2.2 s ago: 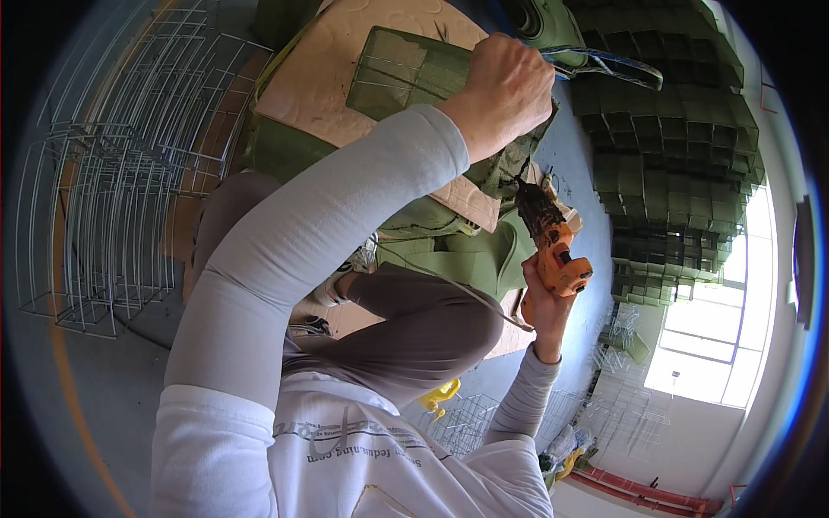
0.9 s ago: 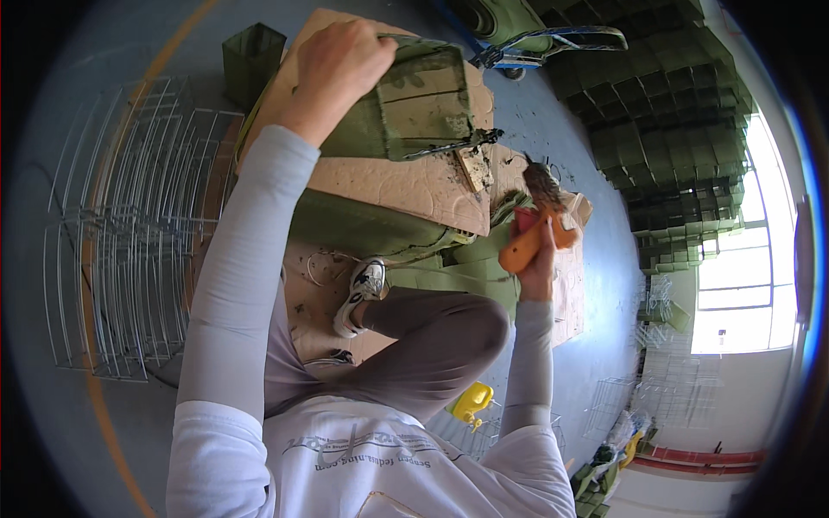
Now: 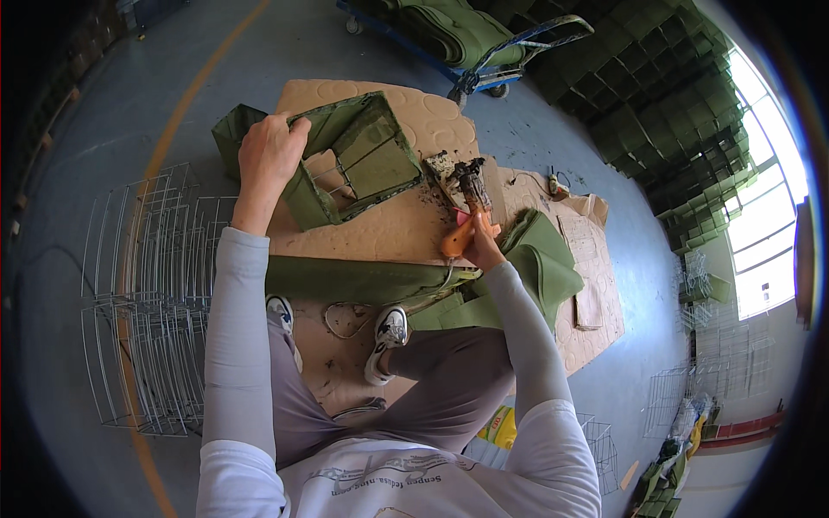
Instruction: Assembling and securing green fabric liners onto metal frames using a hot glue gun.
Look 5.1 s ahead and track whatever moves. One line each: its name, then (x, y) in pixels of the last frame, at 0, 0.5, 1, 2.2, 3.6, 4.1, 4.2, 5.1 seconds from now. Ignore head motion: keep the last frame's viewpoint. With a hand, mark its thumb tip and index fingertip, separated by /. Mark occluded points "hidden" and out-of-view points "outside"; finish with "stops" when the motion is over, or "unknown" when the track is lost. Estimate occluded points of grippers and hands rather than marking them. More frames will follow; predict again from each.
green fabric-lined wire basket: (352, 158) (352, 163) (371, 192) (369, 188) (385, 190) (399, 186) stops
orange hot glue gun: (470, 215) (473, 216) (487, 221) stops
left hand: (306, 117)/(295, 124) (310, 125)/(304, 124) (324, 126)/(317, 129) (353, 205)/(358, 188) (370, 197)/(376, 181) (393, 237)/(412, 195) (386, 231)/(408, 197) (410, 257)/(421, 233)
right hand: (482, 212)/(470, 213) (443, 201)/(444, 201) (436, 200)/(430, 188) (419, 219)/(422, 207) (399, 240)/(399, 227) (419, 236)/(442, 251) (435, 223)/(437, 231) (420, 236)/(397, 206)

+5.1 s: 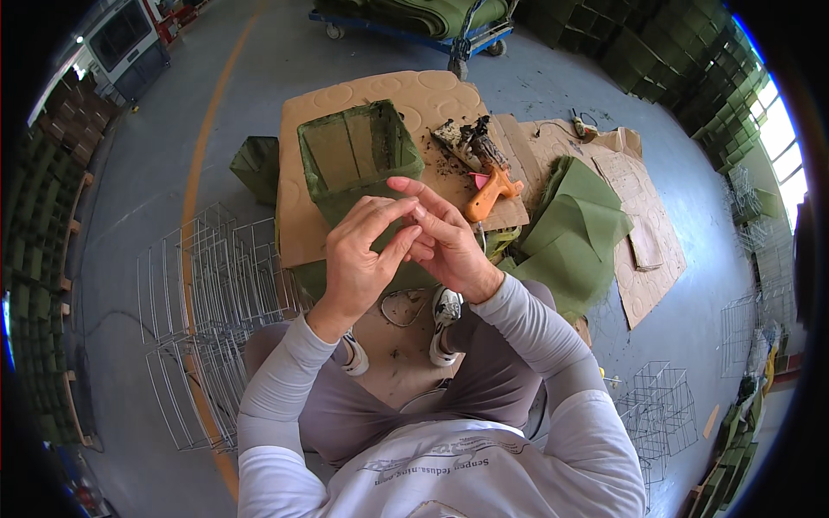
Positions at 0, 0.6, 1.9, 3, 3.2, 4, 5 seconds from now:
left hand: (413, 228)/(414, 201) (397, 226)/(405, 211) (349, 275)/(349, 214) (366, 272)/(377, 227) (352, 266)/(370, 226) (349, 262)/(342, 212) (358, 260)/(356, 241)
right hand: (415, 205)/(391, 184) (408, 211)/(376, 203) (437, 287)/(381, 219) (436, 294)/(380, 214) (440, 293)/(384, 214) (391, 305)/(348, 293) (385, 305)/(353, 280)

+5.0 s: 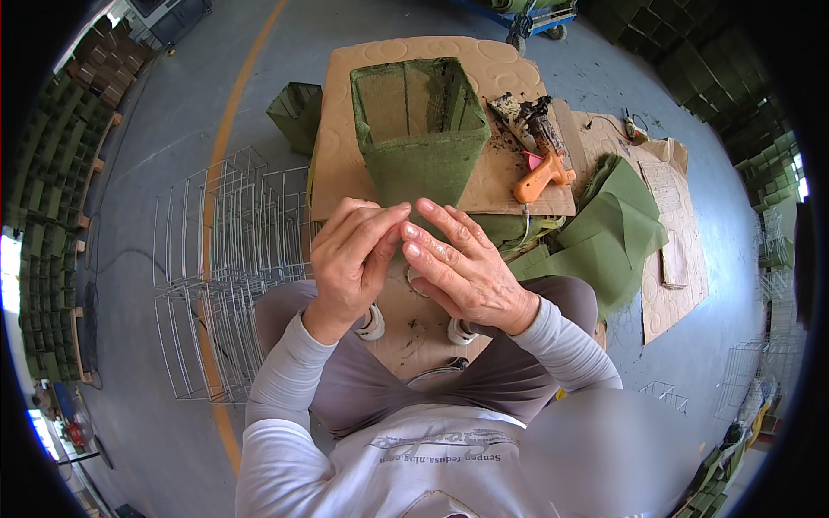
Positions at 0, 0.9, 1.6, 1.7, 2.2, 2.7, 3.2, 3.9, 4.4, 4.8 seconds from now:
left hand: (405, 225)/(407, 205) (402, 231)/(403, 208) (401, 233)/(402, 213) (403, 235)/(403, 214) (398, 246)/(404, 228) (406, 241)/(410, 214) (401, 242)/(410, 211) (388, 233)/(405, 209) (393, 227)/(399, 208) (398, 206)/(414, 182)
right hand: (424, 278)/(397, 248) (427, 286)/(388, 267) (426, 293)/(391, 269) (425, 298)/(388, 278) (426, 292)/(381, 270) (428, 288)/(394, 264) (425, 286)/(399, 264) (427, 290)/(390, 256) (436, 281)/(419, 252) (455, 215)/(438, 180)

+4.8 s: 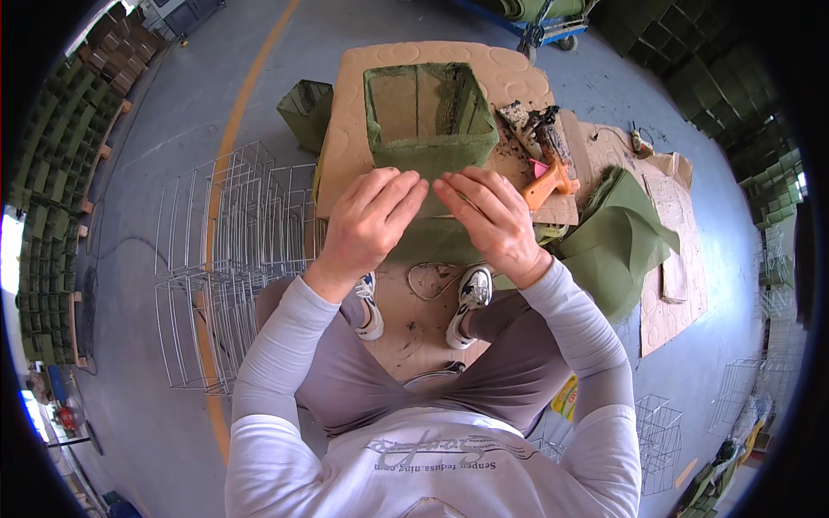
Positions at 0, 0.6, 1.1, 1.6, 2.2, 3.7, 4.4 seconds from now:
green fabric-lined wire basket: (427, 129) (424, 133) (422, 139) (423, 131) (422, 134) (409, 118) (401, 118)
left hand: (404, 206)/(421, 183) (409, 162)/(421, 138) (403, 132)/(411, 112) (378, 162)/(390, 146) (398, 143)/(406, 122) (419, 172)/(425, 159) (454, 179)/(463, 158)
right hand: (461, 218)/(446, 182) (453, 165)/(440, 139) (442, 148)/(435, 140) (443, 169)/(425, 143) (431, 151)/(428, 143) (461, 182)/(454, 169) (475, 162)/(462, 143)

